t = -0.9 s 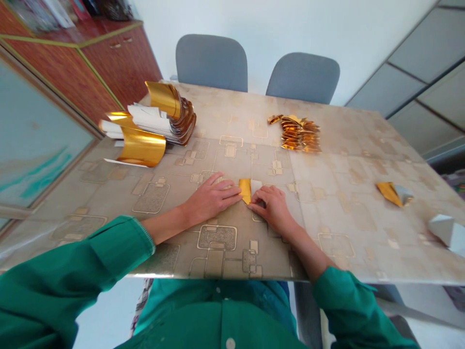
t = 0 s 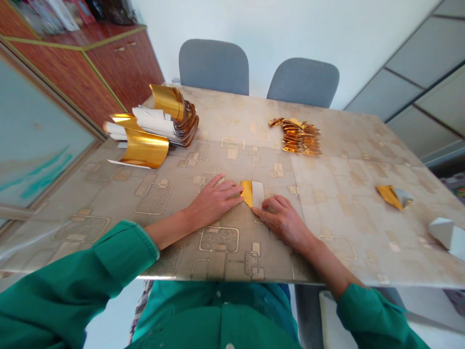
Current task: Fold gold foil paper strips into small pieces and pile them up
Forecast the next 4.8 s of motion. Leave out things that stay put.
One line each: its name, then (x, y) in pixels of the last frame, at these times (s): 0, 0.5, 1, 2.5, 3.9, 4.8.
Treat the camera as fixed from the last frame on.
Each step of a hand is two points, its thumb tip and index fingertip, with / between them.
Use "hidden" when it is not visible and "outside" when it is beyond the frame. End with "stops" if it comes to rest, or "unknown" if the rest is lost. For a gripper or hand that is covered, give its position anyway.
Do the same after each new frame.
left hand: (234, 202)/(244, 201) (246, 204)/(250, 204) (242, 201)/(245, 202) (240, 214)/(249, 208) (231, 209)/(241, 207) (230, 213)/(239, 206)
right hand: (259, 216)/(250, 210) (258, 209)/(253, 203) (258, 205)/(254, 205) (257, 198)/(260, 194) (256, 200)/(248, 196) (261, 204)/(256, 205)

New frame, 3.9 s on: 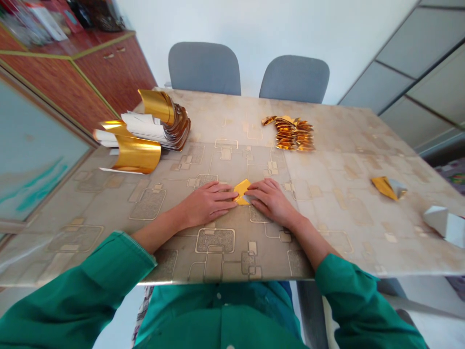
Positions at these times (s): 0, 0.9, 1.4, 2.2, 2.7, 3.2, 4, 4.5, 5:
left hand: (227, 210)/(237, 207) (227, 214)/(236, 206) (235, 202)/(238, 204) (242, 211)/(239, 205) (243, 213)/(239, 206) (244, 206)/(239, 204) (239, 207)/(245, 202) (239, 212)/(245, 206) (241, 229)/(246, 206)
right hand: (251, 200)/(243, 196) (256, 204)/(251, 205) (255, 203)/(249, 200) (250, 209)/(248, 202) (250, 208)/(252, 209) (249, 204)/(251, 205) stops

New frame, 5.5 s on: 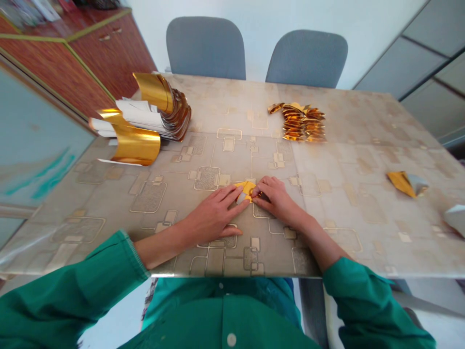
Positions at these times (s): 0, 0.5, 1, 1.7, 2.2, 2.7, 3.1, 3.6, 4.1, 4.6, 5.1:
left hand: (242, 235)/(249, 202) (241, 232)/(250, 203) (233, 232)/(245, 206) (239, 205)/(242, 201) (247, 198)/(246, 197) (253, 198)/(249, 196) (253, 193)/(248, 194) (238, 199)/(240, 198) (236, 219)/(242, 206) (234, 223)/(243, 208) (234, 224)/(243, 208)
right hand: (253, 198)/(254, 199) (254, 198)/(255, 200) (254, 197)/(256, 199) (263, 192)/(255, 193) (259, 196)/(254, 195) (261, 192)/(252, 193) (265, 195)/(253, 191) (250, 202)/(249, 204) (251, 208)/(247, 207) (250, 203)/(249, 204) (248, 198)/(253, 201)

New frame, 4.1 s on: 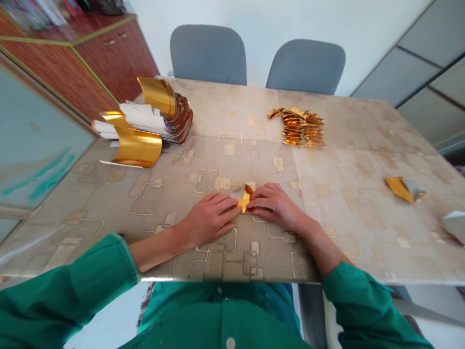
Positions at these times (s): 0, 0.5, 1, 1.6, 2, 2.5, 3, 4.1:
left hand: (235, 223)/(242, 210) (233, 226)/(243, 211) (234, 228)/(243, 211) (238, 233)/(245, 212) (237, 232)/(245, 212) (237, 232)/(245, 212) (236, 232)/(246, 211) (234, 239)/(244, 211)
right hand: (250, 212)/(247, 210) (250, 206)/(249, 207) (248, 202)/(253, 205) (247, 201)/(252, 205) (247, 201)/(253, 205) (256, 197)/(259, 198) (252, 200)/(256, 201) (251, 204)/(255, 193)

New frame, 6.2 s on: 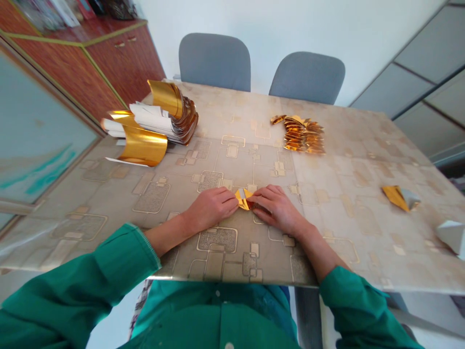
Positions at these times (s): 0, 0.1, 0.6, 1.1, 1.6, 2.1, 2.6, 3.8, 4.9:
left hand: (238, 204)/(235, 206) (237, 202)/(234, 204) (236, 197)/(235, 199) (237, 196)/(239, 195) (238, 199)/(246, 194) (234, 201)/(245, 197) (230, 205)/(241, 200) (234, 215)/(243, 198) (230, 218)/(239, 202)
right hand: (252, 209)/(246, 203) (251, 206)/(246, 202) (250, 194)/(247, 196) (249, 194)/(251, 194) (249, 194)/(247, 191) (248, 195)/(246, 194) (247, 195)/(247, 192) (250, 200)/(245, 191) (241, 197)/(251, 198)

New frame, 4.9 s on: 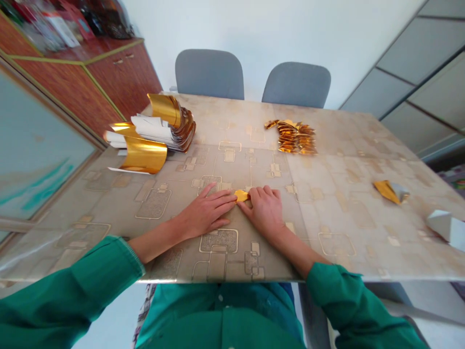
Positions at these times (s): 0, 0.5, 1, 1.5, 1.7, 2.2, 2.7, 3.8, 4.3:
left hand: (231, 220)/(239, 204) (228, 217)/(236, 204) (234, 198)/(239, 197) (240, 190)/(241, 192) (236, 191)/(239, 190) (241, 194)/(242, 191) (241, 194)/(243, 195) (238, 196)/(243, 197) (243, 197)/(245, 202)
right hand: (240, 199)/(250, 199) (248, 194)/(250, 194) (250, 199)/(247, 195) (251, 192)/(251, 197) (252, 192)/(252, 197) (250, 191)/(249, 195) (250, 193)/(251, 198) (252, 195)/(250, 199) (248, 197)/(249, 201)

